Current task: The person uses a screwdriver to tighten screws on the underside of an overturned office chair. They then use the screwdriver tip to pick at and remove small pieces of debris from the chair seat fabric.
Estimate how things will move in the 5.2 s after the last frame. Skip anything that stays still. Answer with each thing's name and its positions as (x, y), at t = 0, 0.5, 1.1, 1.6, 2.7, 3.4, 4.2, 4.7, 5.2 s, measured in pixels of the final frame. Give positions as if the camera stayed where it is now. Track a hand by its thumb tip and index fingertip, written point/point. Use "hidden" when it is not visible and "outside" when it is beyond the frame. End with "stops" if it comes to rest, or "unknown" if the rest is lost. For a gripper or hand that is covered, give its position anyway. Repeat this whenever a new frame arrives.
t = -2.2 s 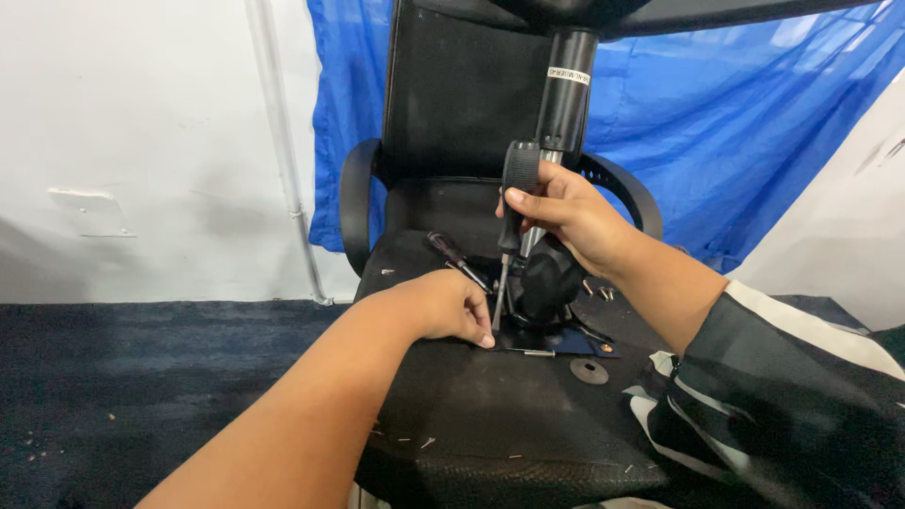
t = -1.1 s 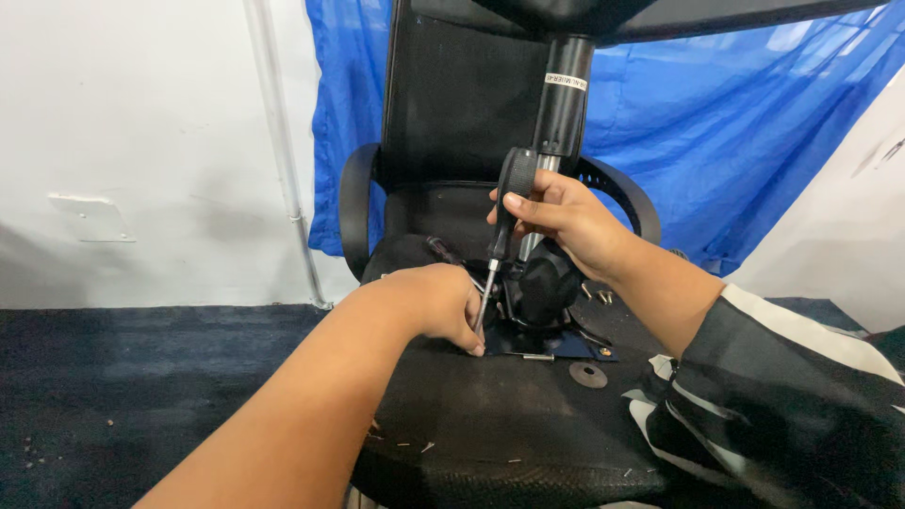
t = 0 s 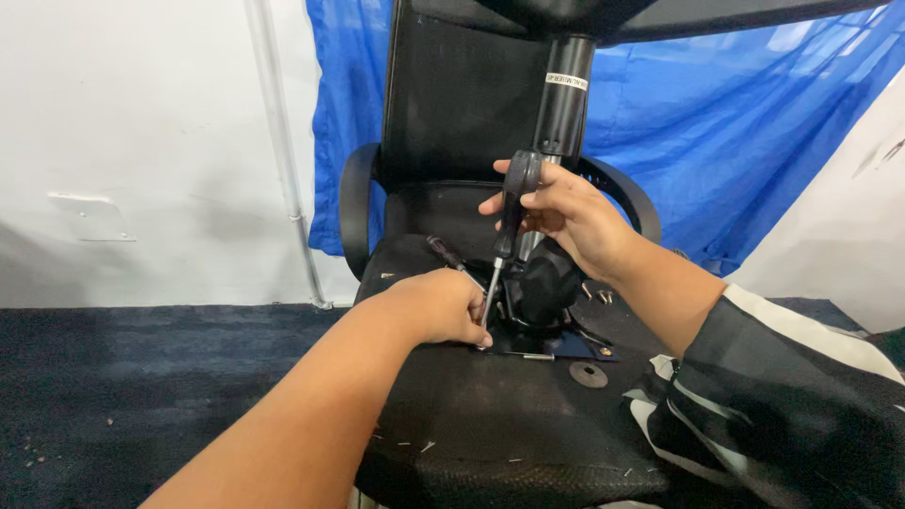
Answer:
left hand: (482, 349)/(466, 334) (484, 348)/(468, 331) (484, 349)/(470, 332) (485, 352)/(471, 334) (484, 356)/(478, 335) (484, 353)/(478, 343) (486, 356)/(481, 342) (473, 204)/(467, 225) (512, 225)/(479, 222)
right hand: (532, 196)/(497, 170) (535, 195)/(497, 169) (534, 194)/(496, 168) (498, 228)/(480, 194) (510, 225)/(483, 177) (499, 229)/(477, 200) (490, 244)/(478, 199) (483, 245)/(480, 191) (481, 250)/(478, 211)

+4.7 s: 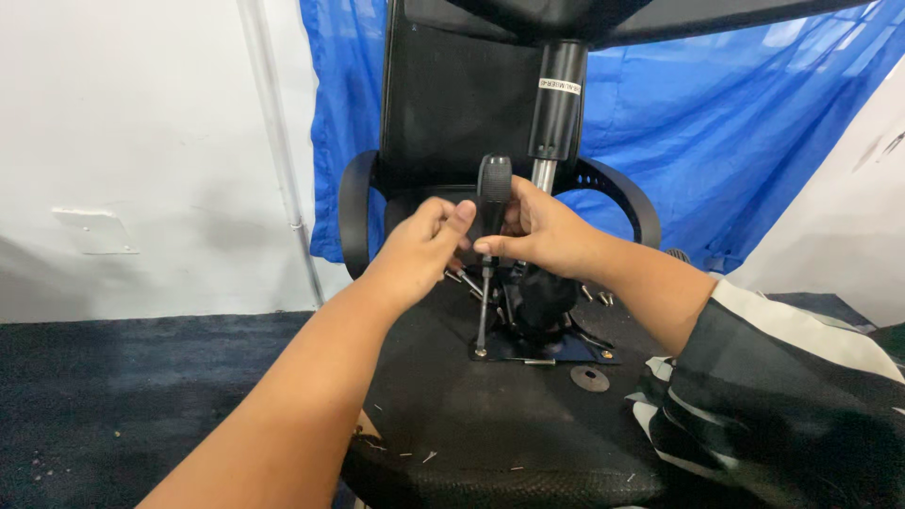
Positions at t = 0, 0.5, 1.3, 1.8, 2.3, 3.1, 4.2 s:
left hand: (471, 208)/(465, 229) (510, 228)/(477, 226) (501, 234)/(475, 227) (498, 236)/(476, 226) (501, 231)/(473, 225) (495, 227)/(475, 221) (493, 221)/(503, 214)
right hand: (482, 248)/(478, 194) (479, 253)/(476, 215) (484, 260)/(465, 211) (483, 261)/(463, 212) (485, 252)/(466, 196) stops

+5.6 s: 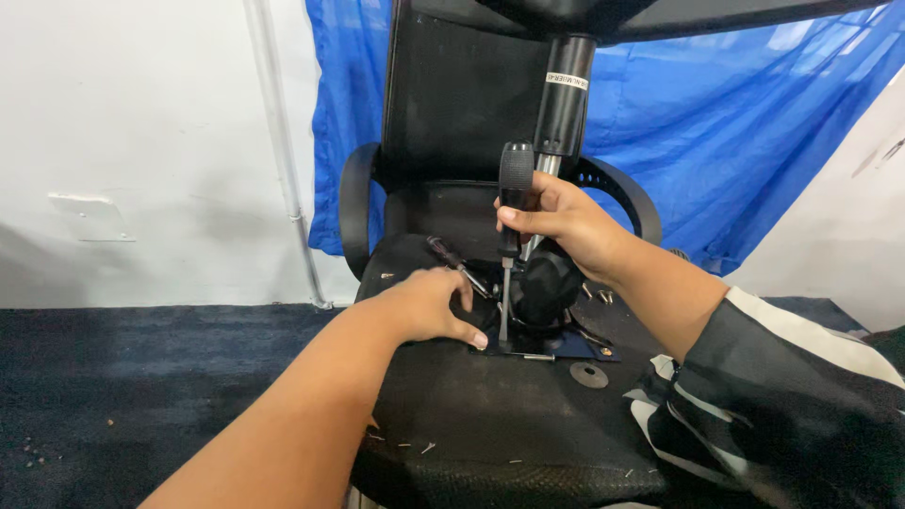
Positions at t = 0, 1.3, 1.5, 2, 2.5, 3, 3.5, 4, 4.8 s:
large black-handled flathead screwdriver: (511, 242) (510, 247) (509, 248) (512, 249) (514, 249) (514, 249) (514, 247) (524, 223) (535, 224)
left hand: (477, 348)/(462, 311) (461, 342)/(394, 296) (467, 365)/(399, 331) (448, 433)/(351, 361) (412, 426)/(396, 363) (374, 400)/(369, 344) (357, 419)/(377, 348) (461, 384)/(408, 322) (504, 310)/(465, 260)
right hand: (501, 214)/(499, 205) (499, 224)/(496, 207) (497, 225)/(492, 208) (498, 225)/(495, 206) (501, 226)/(500, 210) (500, 226)/(498, 206) (503, 224)/(502, 206) (522, 180)/(522, 184) (524, 170)/(527, 182)

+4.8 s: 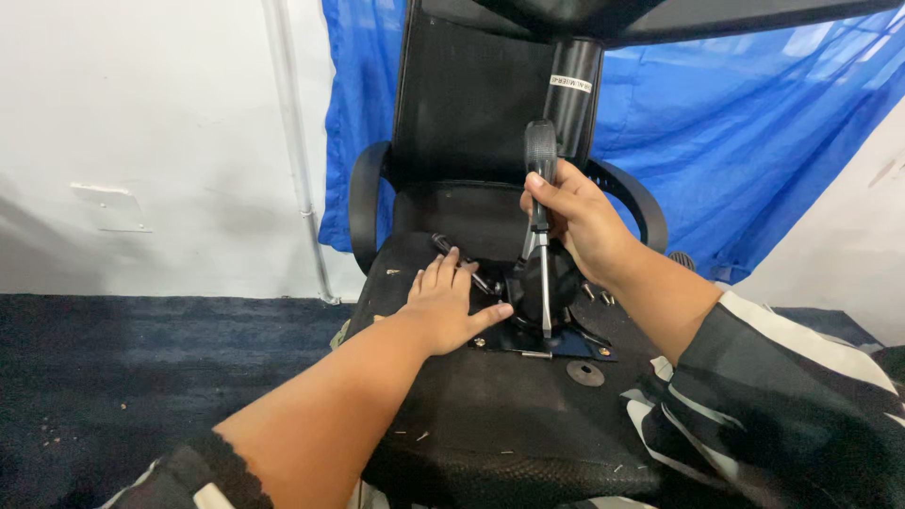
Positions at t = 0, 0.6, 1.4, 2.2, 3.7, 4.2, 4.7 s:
large black-handled flathead screwdriver: (542, 226) (539, 227) (541, 228) (522, 233) (487, 238) stops
left hand: (509, 311)/(471, 260) (502, 284)/(466, 260) (471, 286)/(459, 264) (433, 297)/(439, 291) (455, 455)/(448, 440) (444, 462)/(440, 438) (455, 463)/(439, 434)
right hand: (532, 174)/(535, 185) (527, 177)/(529, 185) (530, 178)/(532, 186) (517, 192)/(521, 196) (492, 203)/(488, 205) (494, 202)/(488, 205) (502, 205)/(488, 155)

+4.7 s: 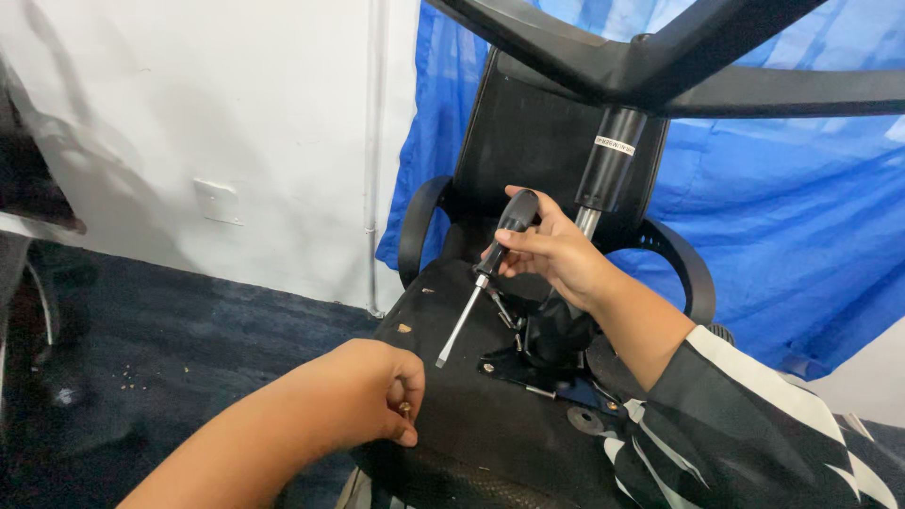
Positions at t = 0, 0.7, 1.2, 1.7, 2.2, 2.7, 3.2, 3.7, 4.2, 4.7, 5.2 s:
large black-handled flathead screwdriver: (491, 266) (491, 269) (491, 270) (490, 269) (490, 267) (491, 267) (491, 272) (464, 274) (442, 278) stops
small metal screw: (404, 409) hidden hidden hidden hidden hidden hidden hidden (379, 369) stops
left hand: (413, 447)/(405, 418) (372, 361)/(384, 352) (358, 355)/(348, 348) (372, 371)/(369, 367) (363, 385)/(360, 375) (366, 382)/(372, 379) (383, 380)/(378, 378) (379, 371)/(376, 359) (375, 366)/(377, 369) (376, 370)/(379, 370) (380, 375)/(378, 369)
right hand: (502, 233)/(506, 191) (502, 236)/(506, 201) (503, 235)/(505, 203) (503, 235)/(506, 202) (503, 235)/(506, 202) (505, 235)/(505, 201) (517, 213)/(500, 208) (498, 206)/(482, 209) (480, 215)/(472, 209) (490, 212)/(483, 205) (483, 217)/(476, 196)

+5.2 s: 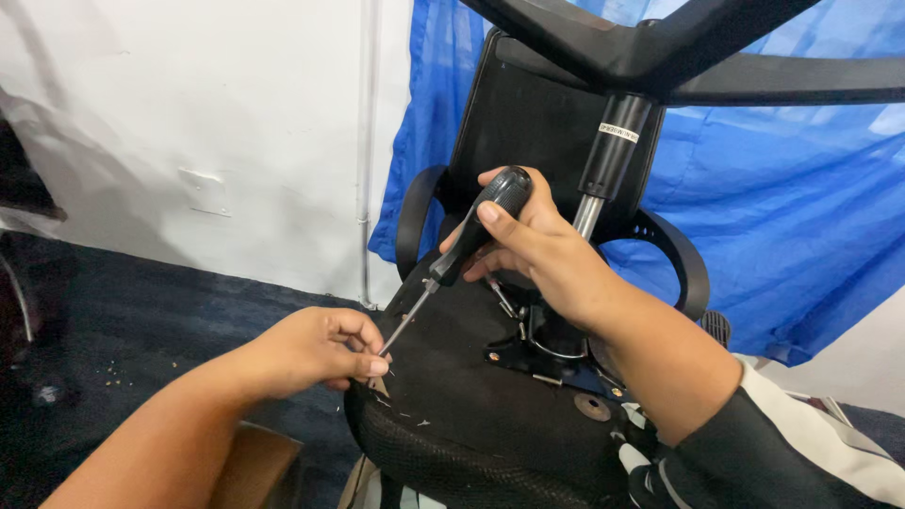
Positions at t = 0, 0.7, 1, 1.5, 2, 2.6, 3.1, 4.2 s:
large black-handled flathead screwdriver: (448, 262) (492, 318) (493, 321) (482, 287) (456, 264) (455, 270) (458, 268) (474, 269)
right hand: (493, 204)/(483, 183) (571, 291)/(549, 282) (579, 296)/(553, 282) (556, 245)/(548, 234) (517, 205)/(488, 182) (527, 202)/(492, 199) (528, 199)/(492, 201) (532, 194)/(498, 194)

